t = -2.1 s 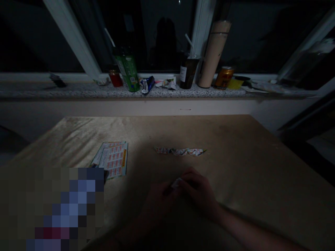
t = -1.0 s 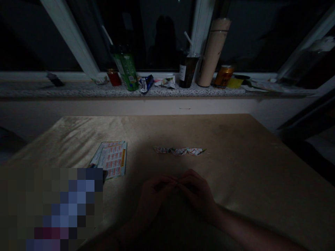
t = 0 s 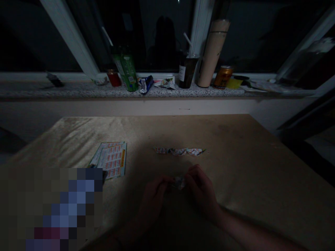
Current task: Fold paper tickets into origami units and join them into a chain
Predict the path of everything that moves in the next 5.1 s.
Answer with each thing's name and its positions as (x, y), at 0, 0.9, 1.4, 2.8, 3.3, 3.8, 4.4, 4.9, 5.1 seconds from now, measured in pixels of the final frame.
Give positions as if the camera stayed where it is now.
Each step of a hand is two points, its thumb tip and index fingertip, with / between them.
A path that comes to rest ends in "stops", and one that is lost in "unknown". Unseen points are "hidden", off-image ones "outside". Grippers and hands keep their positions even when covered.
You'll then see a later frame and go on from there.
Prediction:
left hand: (165, 181)/(172, 183) (173, 184)/(164, 175) (176, 182)/(175, 179) (172, 183)/(172, 204) (171, 180)/(172, 205) (167, 177)/(171, 202) (177, 185)/(177, 200) (179, 188)/(176, 201) (179, 187)/(175, 198)
right hand: (187, 175)/(187, 181) (177, 183)/(176, 177) (180, 179)/(179, 182) (177, 189)/(177, 198) (177, 185)/(179, 195) (187, 174)/(184, 189) (183, 177)/(186, 193) (179, 181)/(180, 196) (179, 180)/(179, 194)

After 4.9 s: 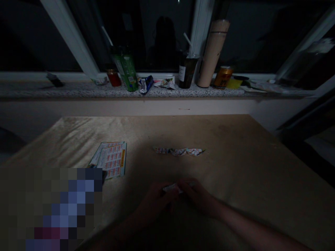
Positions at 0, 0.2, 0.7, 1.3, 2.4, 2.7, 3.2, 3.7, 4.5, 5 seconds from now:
folded paper origami unit: (175, 188) (175, 187) (177, 184) (176, 183) (175, 184) (175, 183) (175, 176) stops
left hand: (179, 188)/(176, 201) (178, 187)/(174, 198) (175, 182)/(171, 199) (172, 181)/(168, 195) (167, 177)/(169, 198) (162, 174)/(170, 193) (161, 171)/(169, 175) (164, 173)/(164, 170) (164, 176)/(168, 170) (162, 173)/(166, 170)
right hand: (179, 181)/(180, 196) (179, 181)/(179, 194) (175, 189)/(175, 196) (178, 185)/(180, 199) (181, 176)/(178, 191) (183, 173)/(180, 187) (189, 168)/(178, 164) (189, 167)/(179, 163) (182, 173)/(175, 169) (186, 169)/(184, 167)

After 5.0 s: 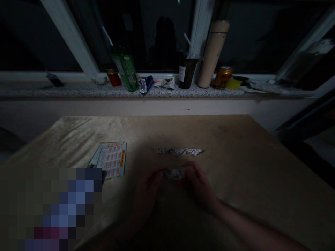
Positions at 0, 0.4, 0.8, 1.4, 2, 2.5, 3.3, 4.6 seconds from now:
folded paper origami unit: (175, 174) (175, 177) (174, 177) (176, 175) (175, 176) (165, 162) (163, 161) (165, 159)
left hand: (162, 173)/(165, 170) (163, 172)/(166, 171) (163, 173)/(166, 173) (165, 175)/(164, 169) (162, 174)/(164, 171) (151, 164)/(154, 160) (152, 161)/(155, 158) (136, 180)/(142, 174)
right hand: (186, 170)/(184, 168) (185, 169)/(185, 171) (186, 170)/(185, 171) (187, 168)/(188, 172) (184, 168)/(184, 171) (174, 159)/(172, 160) (171, 158)/(168, 159) (148, 187)/(141, 184)

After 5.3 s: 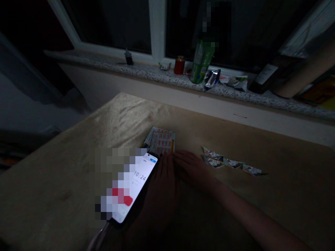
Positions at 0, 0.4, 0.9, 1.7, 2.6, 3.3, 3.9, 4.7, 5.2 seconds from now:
printed paper ticket: (164, 145) (164, 144) (165, 149) (191, 175) (233, 215) (239, 210) (236, 199) (231, 197) (230, 198)
left hand: (174, 179)/(172, 159) (173, 180)/(171, 158) (184, 182)/(181, 160) (209, 217)/(219, 199) (224, 247)/(239, 223) (233, 229)/(240, 200) (235, 228)/(250, 208) (235, 248)/(243, 213) (232, 248)/(239, 212)
right hand: (177, 169)/(172, 162) (173, 166)/(165, 151) (178, 167)/(170, 163) (208, 202)/(201, 196) outside/(242, 241) (253, 240)/(240, 216) (244, 201)/(240, 197) (237, 198)/(236, 187) (235, 196)/(234, 187)

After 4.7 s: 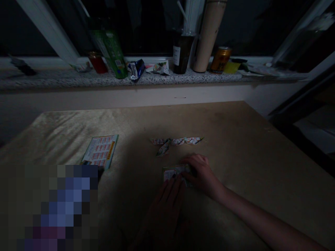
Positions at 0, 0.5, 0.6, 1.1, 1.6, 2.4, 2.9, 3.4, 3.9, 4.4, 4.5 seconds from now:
printed paper ticket: (176, 176) (177, 176) (177, 176) (177, 176) (177, 175) (177, 176) (178, 177) (178, 177) (170, 172) (173, 172) (174, 174)
left hand: (186, 216)/(186, 184) (185, 217)/(185, 184) (185, 217)/(185, 184) (186, 217)/(185, 183) (192, 220)/(186, 182) (189, 227)/(184, 188) (176, 220)/(177, 192) (169, 218)/(175, 194) (176, 218)/(170, 187) (175, 215)/(168, 181) (174, 213)/(168, 182)
right hand: (184, 173)/(181, 164) (182, 172)/(180, 165) (182, 172)/(180, 165) (182, 171)/(180, 165) (193, 209)/(181, 186) (195, 221)/(182, 190) (189, 223)/(180, 193) (180, 221)/(177, 192) (186, 214)/(185, 187) (184, 214)/(183, 186) (185, 214)/(183, 189)

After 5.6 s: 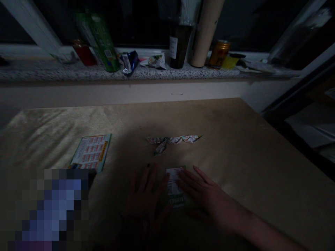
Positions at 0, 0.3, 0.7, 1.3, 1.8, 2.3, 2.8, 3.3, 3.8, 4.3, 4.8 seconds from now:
printed paper ticket: (177, 187) (178, 187) (179, 189) (179, 179) (177, 180) (177, 179) (176, 178) (177, 178) (176, 178) (178, 176) (177, 175)
left hand: (168, 200)/(169, 175) (170, 206)/(174, 178) (177, 206)/(177, 190) (167, 210)/(173, 187) (169, 214)/(171, 187) (179, 217)/(181, 187) (181, 220)/(179, 185) (182, 221)/(180, 183) (183, 219)/(181, 183) (183, 218)/(179, 183) (182, 226)/(180, 186)
right hand: (191, 210)/(178, 184) (192, 206)/(178, 185) (194, 204)/(179, 188) (187, 187)/(179, 186) (180, 171)/(181, 170) (180, 170)/(179, 167) (180, 170)/(179, 167) (181, 168)/(182, 167) (180, 167)/(182, 167) (185, 207)/(176, 186) (189, 212)/(178, 190)

